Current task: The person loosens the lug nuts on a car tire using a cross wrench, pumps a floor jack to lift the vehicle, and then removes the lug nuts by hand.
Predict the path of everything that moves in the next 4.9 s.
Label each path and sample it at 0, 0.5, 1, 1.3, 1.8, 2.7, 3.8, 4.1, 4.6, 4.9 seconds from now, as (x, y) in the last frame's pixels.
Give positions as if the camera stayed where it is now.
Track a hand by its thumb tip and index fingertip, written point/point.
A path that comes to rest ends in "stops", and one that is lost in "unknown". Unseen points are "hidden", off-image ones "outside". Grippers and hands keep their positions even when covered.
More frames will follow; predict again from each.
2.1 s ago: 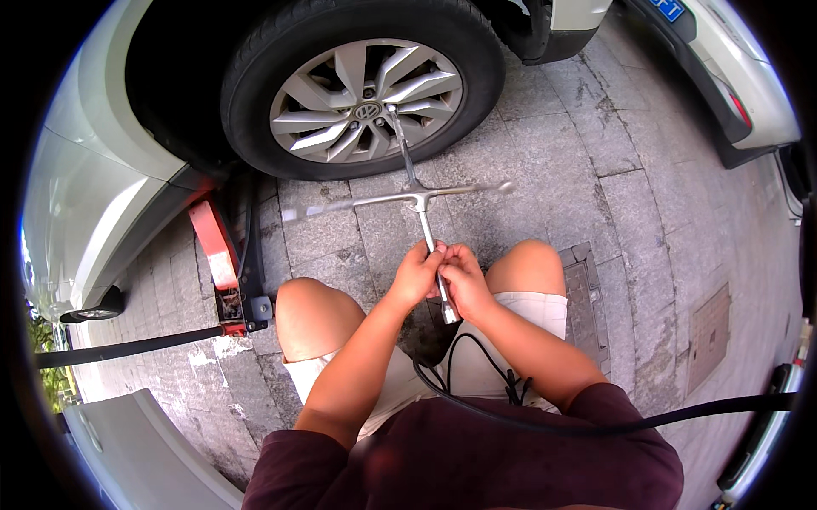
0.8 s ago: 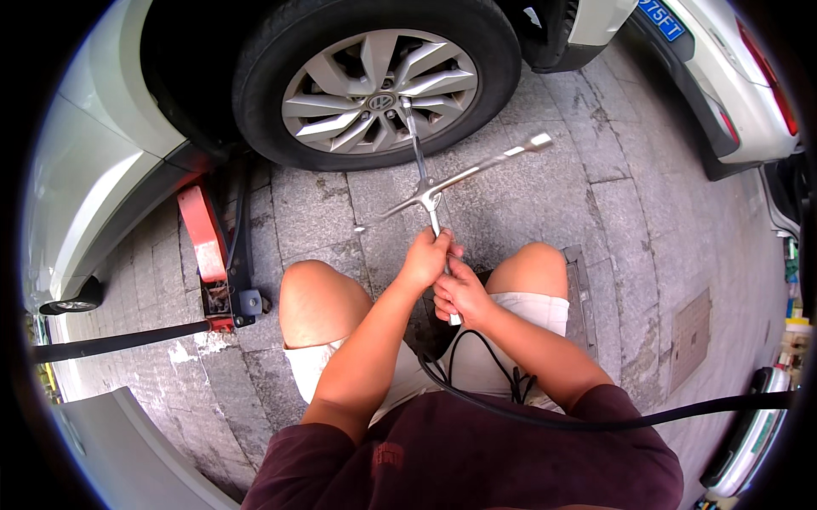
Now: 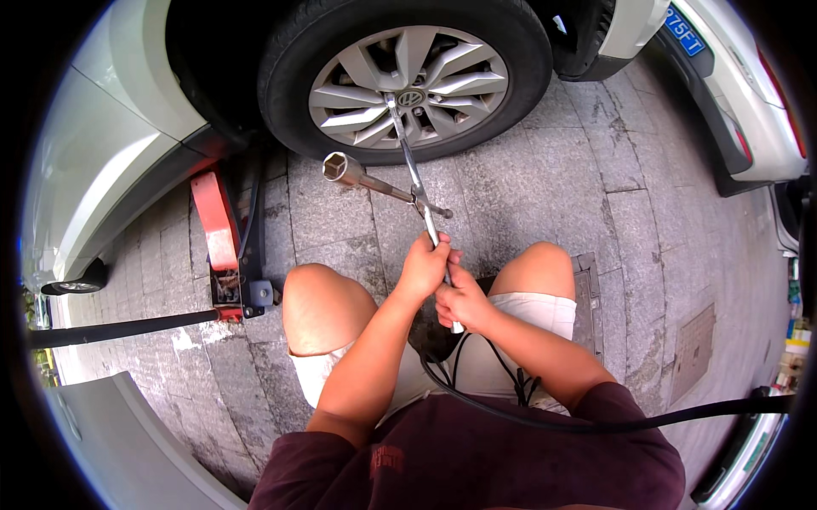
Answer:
chrome cross wrench: (420, 200) (412, 190) (402, 193) (406, 192) (403, 193) (402, 196) (436, 208) (441, 193) stops
left hand: (445, 240)/(446, 239) (430, 215)/(432, 196) (393, 204)/(413, 208) (402, 234)/(428, 247) (424, 236)/(429, 241) (425, 229)/(428, 235) (459, 241)/(458, 244) (464, 234)/(460, 235) (464, 232)/(462, 225) (457, 226)/(463, 223)
right hand: (435, 285)/(432, 275) (407, 288)/(407, 267) (412, 288)/(411, 257) (422, 275)/(424, 249) (433, 275)/(434, 253) (407, 294)/(412, 286) (444, 297)/(442, 273) (447, 289)/(445, 265) (452, 279)/(454, 261) (452, 283)/(463, 249)

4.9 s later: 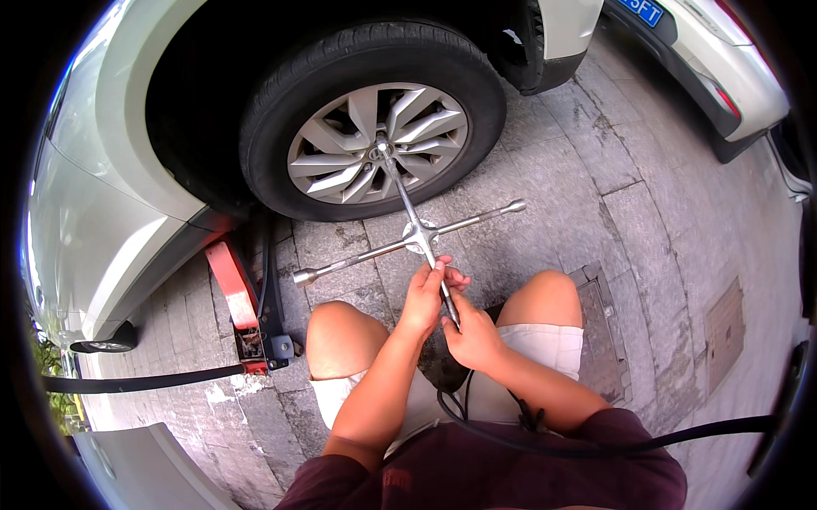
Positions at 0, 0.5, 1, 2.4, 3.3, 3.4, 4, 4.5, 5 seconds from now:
left hand: (442, 264)/(450, 260) (449, 266)/(454, 258) (445, 268)/(445, 260) (462, 253)/(473, 238) (435, 275)/(455, 280) (425, 269)/(450, 272) (444, 278)/(456, 286) (448, 276)/(458, 278) (437, 271)/(448, 272)
right hand: (445, 319)/(451, 286) (451, 321)/(445, 284) (439, 322)/(449, 283) (438, 321)/(434, 287) (442, 317)/(446, 272) (441, 318)/(446, 271) (451, 304)/(451, 270) (459, 294)/(456, 265) (452, 297)/(453, 264)

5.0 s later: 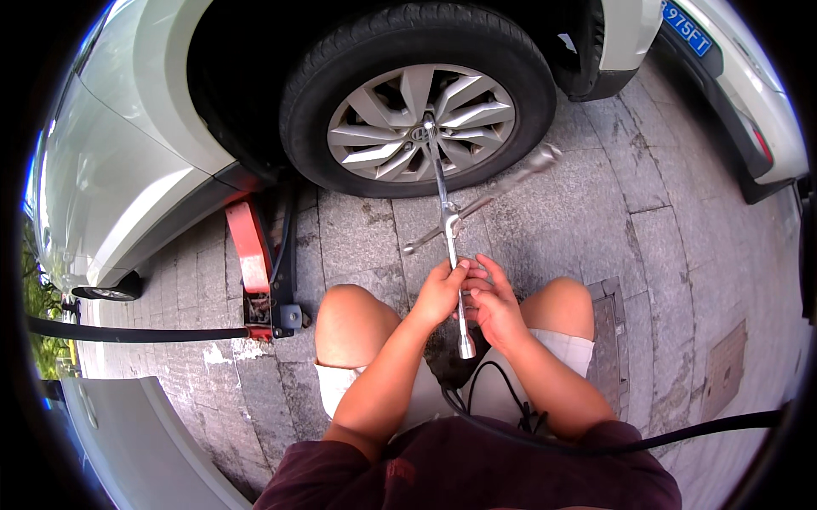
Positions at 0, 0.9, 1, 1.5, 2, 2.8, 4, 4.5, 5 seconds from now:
chrome cross wrench: (449, 222) (456, 240) (451, 252) (411, 279) stops
handful of lug bolts: hidden hidden hidden hidden (391, 247) hidden (408, 212) (406, 222) (342, 215)
silver lug bolt: hidden hidden hidden hidden hidden (455, 144) (470, 151) hidden hidden
silver lug bolt: hidden (447, 226) (447, 226) (447, 226) (447, 226) (447, 226) hidden hidden (445, 205)
left hand: (463, 261)/(473, 264) (461, 277)/(459, 276) (455, 284)/(446, 281) (380, 260)/(378, 256) (394, 242)/(395, 238) (414, 150)/(413, 155) (403, 202)/(409, 203) (394, 197)/(405, 201) (331, 205)/(339, 208)
right hand: (476, 290)/(480, 256) (462, 306)/(464, 275) (455, 317)/(460, 287) (413, 315)/(416, 309) (447, 242)/(448, 239) (456, 145)/(457, 140) (456, 142)/(463, 143) (398, 205)/(406, 215) (450, 226)/(450, 207)

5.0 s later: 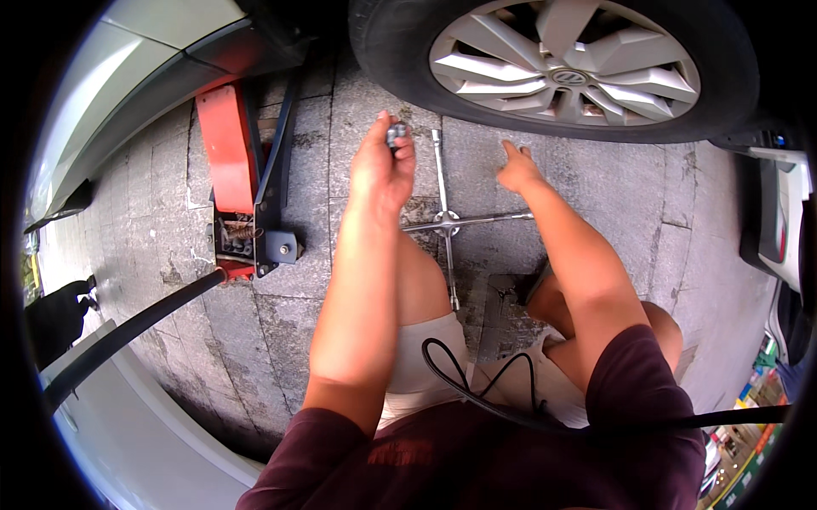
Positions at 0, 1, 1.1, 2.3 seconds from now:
handful of lug bolts: (397, 134) (371, 214) (365, 213) (328, 232)
left hand: (383, 114)/(394, 122) (377, 202)/(376, 201) (373, 202)/(370, 201) (334, 247)/(335, 224)
right hand: (506, 169)/(509, 144) (427, 191)/(421, 187) (445, 186)/(439, 181) (436, 208)/(433, 202)

